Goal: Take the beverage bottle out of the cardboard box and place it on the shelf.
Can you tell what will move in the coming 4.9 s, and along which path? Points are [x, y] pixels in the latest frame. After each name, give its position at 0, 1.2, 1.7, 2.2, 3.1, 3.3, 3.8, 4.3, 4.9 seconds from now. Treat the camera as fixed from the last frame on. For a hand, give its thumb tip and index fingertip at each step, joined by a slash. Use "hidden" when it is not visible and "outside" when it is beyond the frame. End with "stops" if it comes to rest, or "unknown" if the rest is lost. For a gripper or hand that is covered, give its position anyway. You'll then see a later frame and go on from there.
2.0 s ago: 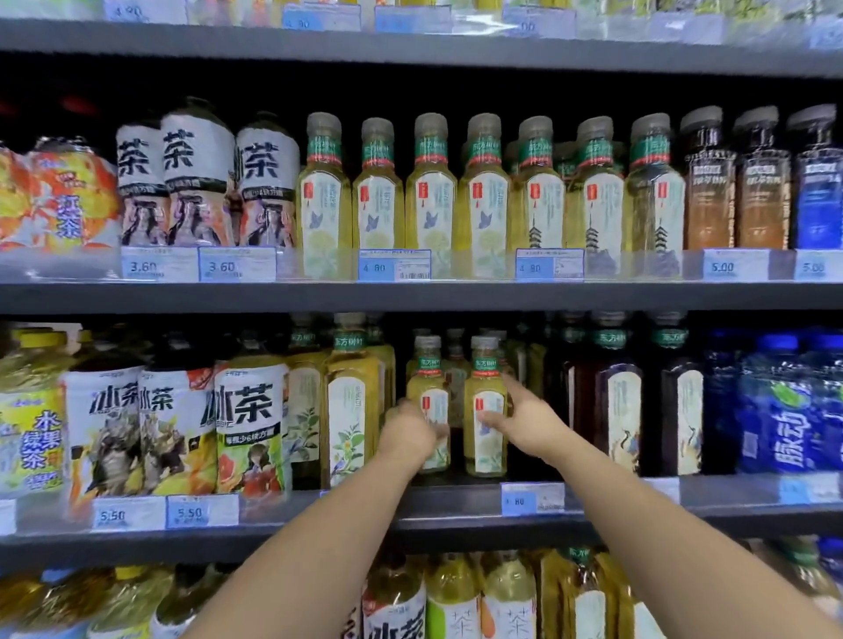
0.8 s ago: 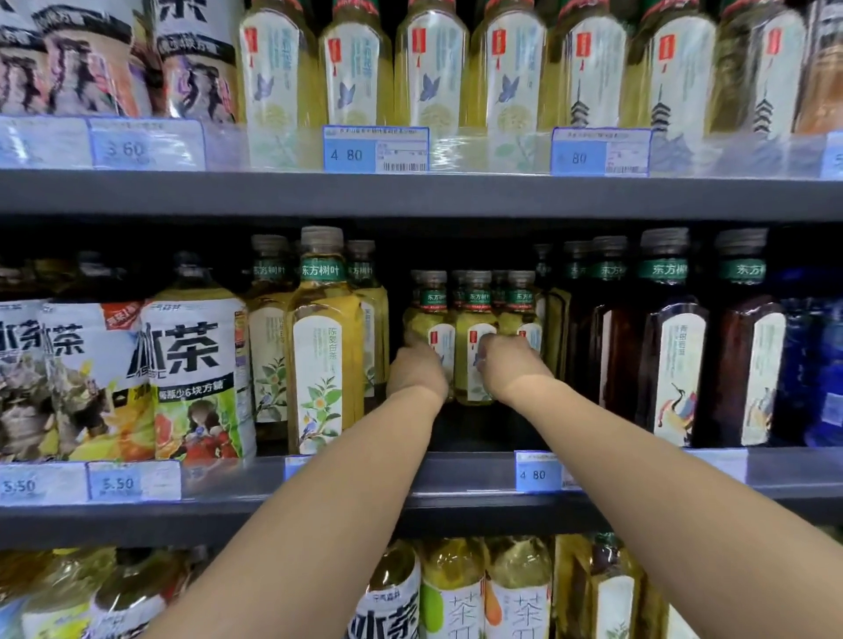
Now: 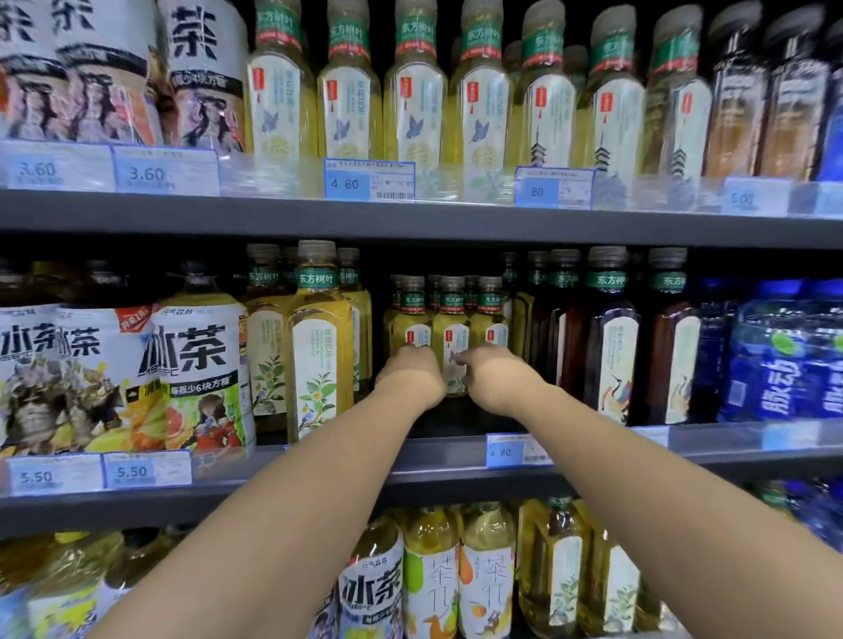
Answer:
small jasmine tea bottle: hidden outside outside outside outside outside [530, 570] [465, 360] [467, 363]
small jasmine tea bottle: hidden outside outside outside outside outside [708, 580] [536, 350] [516, 361]
left hand: [426, 382]/[423, 373] outside outside outside outside outside [528, 448]/[497, 386] [469, 307]/[464, 278] [482, 376]/[450, 372]
right hand: [472, 379]/[457, 357] outside outside outside outside outside [668, 466]/[701, 392] [541, 305]/[550, 278] [483, 379]/[536, 346]

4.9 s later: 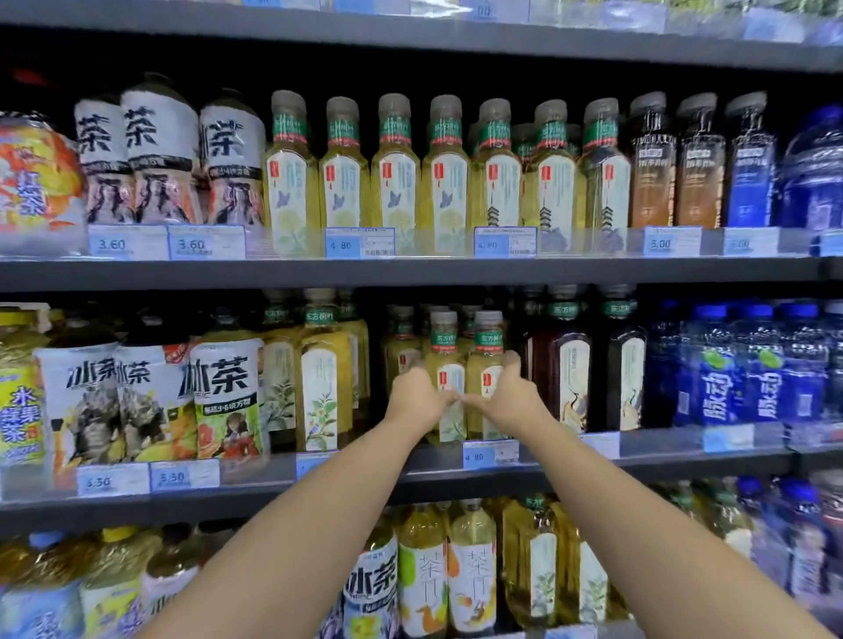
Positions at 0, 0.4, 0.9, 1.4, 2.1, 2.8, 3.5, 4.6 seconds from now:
left hand: [460, 392]/[434, 390] [448, 394]/[426, 391] [451, 392]/[435, 387] [461, 477]/[462, 479] outside outside outside outside
right hand: [461, 395]/[508, 366] [471, 400]/[499, 388] [483, 394]/[488, 392] [527, 490]/[504, 469] outside outside outside outside

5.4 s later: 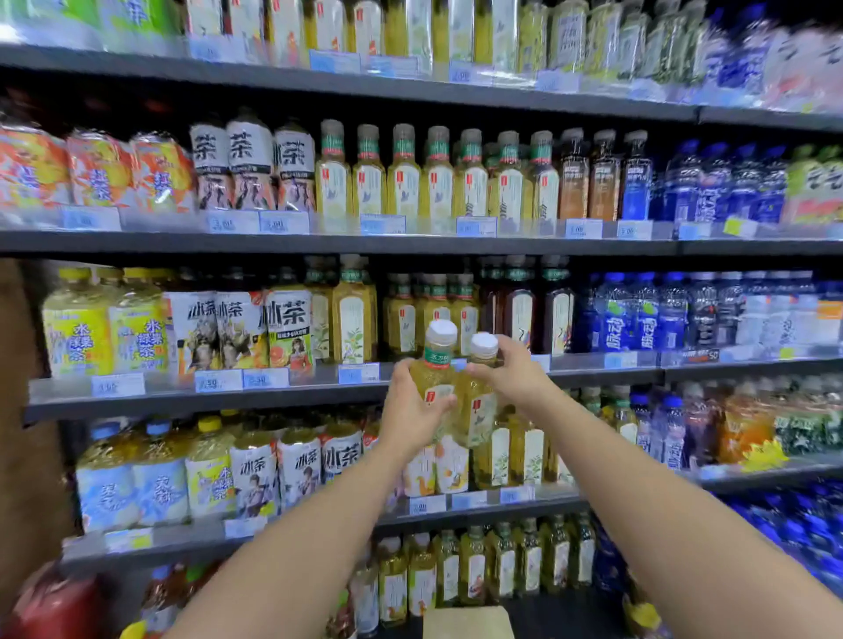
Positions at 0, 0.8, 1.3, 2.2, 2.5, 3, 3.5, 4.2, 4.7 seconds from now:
cardboard box: [468, 623] [468, 623] [468, 623] [468, 623] [468, 623] outside outside outside outside
small jasmine tea bottle: [432, 378] [413, 323] stops
small jasmine tea bottle: [476, 393] [457, 318] [457, 321] [469, 316] stops
left hand: [457, 397]/[422, 362] [425, 324]/[402, 315] [402, 346]/[396, 345] [434, 337]/[433, 343] [477, 410]/[478, 409] outside outside outside outside/[459, 629]
right hand: [462, 365]/[471, 345] [445, 298]/[462, 290] [445, 340]/[475, 326] [457, 336]/[474, 343] [486, 403]/[493, 407] outside outside outside [463, 629]/outside

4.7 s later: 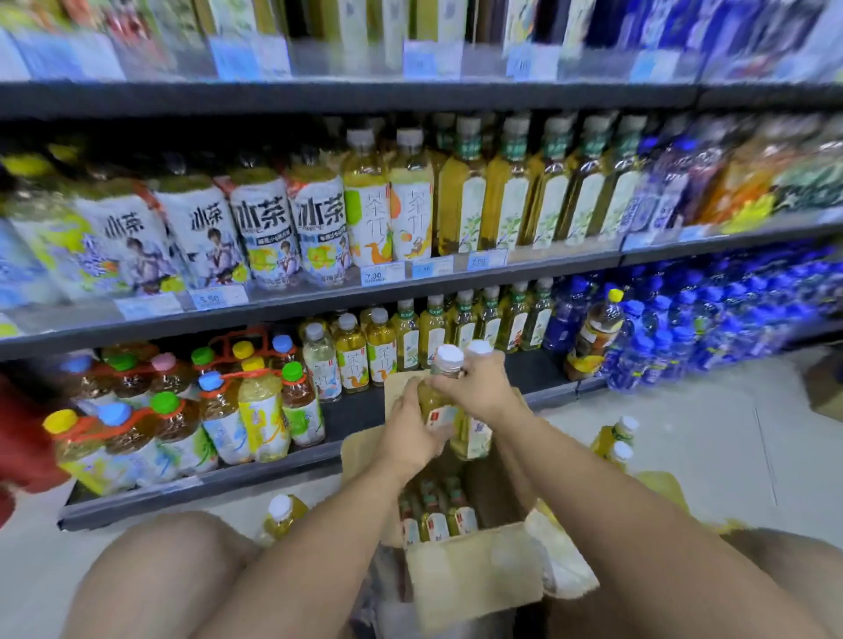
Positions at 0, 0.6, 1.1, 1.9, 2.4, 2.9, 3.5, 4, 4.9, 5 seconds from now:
cardboard box: [454, 501] [454, 501] [454, 501] [454, 501] [454, 501] [454, 501] [463, 466] [465, 463] [455, 493] [455, 493]
small jasmine tea bottle: [440, 393] outside outside outside outside stops
small jasmine tea bottle: [473, 406] outside outside outside outside stops
small jasmine tea bottle: [408, 524] [408, 524] [408, 524] [408, 524] [408, 524] [408, 524] [411, 522] [412, 527] [429, 437] [431, 408]
small jasmine tea bottle: [433, 518] [433, 518] [433, 518] [433, 518] [433, 518] [433, 518] [435, 515] [434, 516] [462, 453] [467, 426]
left hand: [454, 427]/[423, 381] [406, 38]/outside outside [367, 10]/[330, 3] [387, 37]/[389, 34] [402, 418]/[399, 408] [395, 445]/[389, 407] [396, 444]/[391, 408] [415, 469]/[407, 414] [436, 450]/[410, 388]
right hand: [428, 379]/[448, 388] outside outside [407, 10]/[412, 12] [444, 33]/[446, 59] [439, 419]/[440, 418] [397, 503]/[407, 483] [393, 493]/[406, 495] [417, 428]/[435, 428] [418, 401]/[439, 399]

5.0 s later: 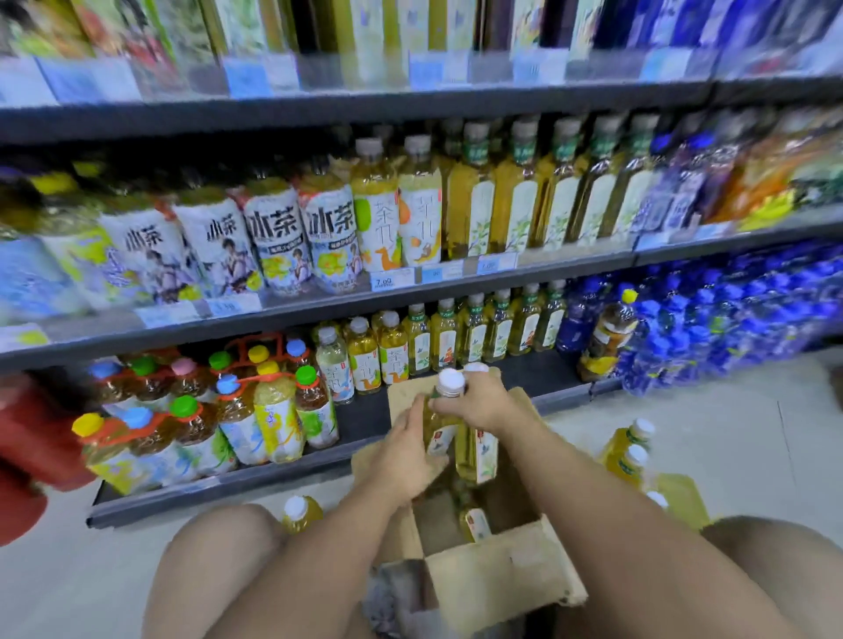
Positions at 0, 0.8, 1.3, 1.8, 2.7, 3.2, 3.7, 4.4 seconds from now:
cardboard box: [472, 501] [472, 501] [472, 501] [472, 501] [472, 501] [476, 488] [485, 482] [466, 506]
small jasmine tea bottle: [441, 415] outside outside outside hidden hidden hidden hidden
small jasmine tea bottle: [477, 432] outside outside outside hidden hidden hidden hidden
small jasmine tea bottle: [474, 520] [474, 520] [474, 520] [474, 520] [474, 520] [473, 514] [464, 525] [453, 426]
left hand: [447, 455]/[420, 394] [421, 43]/outside outside [433, 3]/outside [415, 398]/[416, 397] [412, 439]/[410, 404] [411, 443]/[409, 411] [427, 442]/[424, 403]
right hand: [428, 407]/[449, 405] outside outside [452, 2]/outside [462, 399]/[461, 399] [457, 495]/[461, 484] [449, 490]/[459, 487] [438, 405]/[453, 388]

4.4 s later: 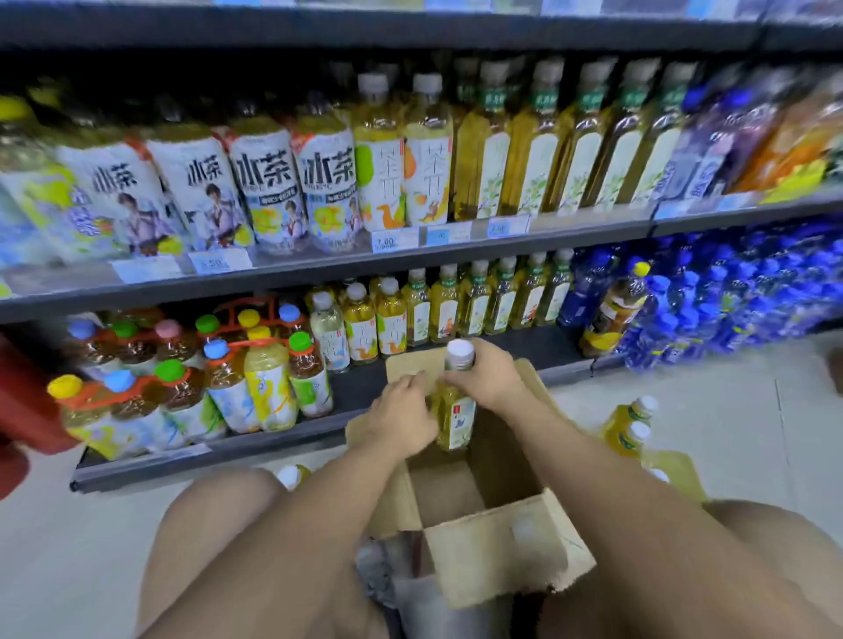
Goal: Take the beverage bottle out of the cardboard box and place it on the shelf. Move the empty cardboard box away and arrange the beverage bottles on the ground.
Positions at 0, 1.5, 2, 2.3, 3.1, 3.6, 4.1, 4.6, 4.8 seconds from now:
small jasmine tea bottle: [456, 399] outside outside outside outside outside stops
left hand: [428, 414]/[425, 374] outside outside outside outside [488, 31]/[479, 52] [622, 314]/[610, 331] [426, 435]/[406, 397] [406, 462]/[395, 454]
right hand: [441, 376]/[457, 359] outside outside outside outside [550, 7]/[539, 28] [702, 328]/[697, 346] [513, 452]/[525, 409] [528, 459]/[535, 432]

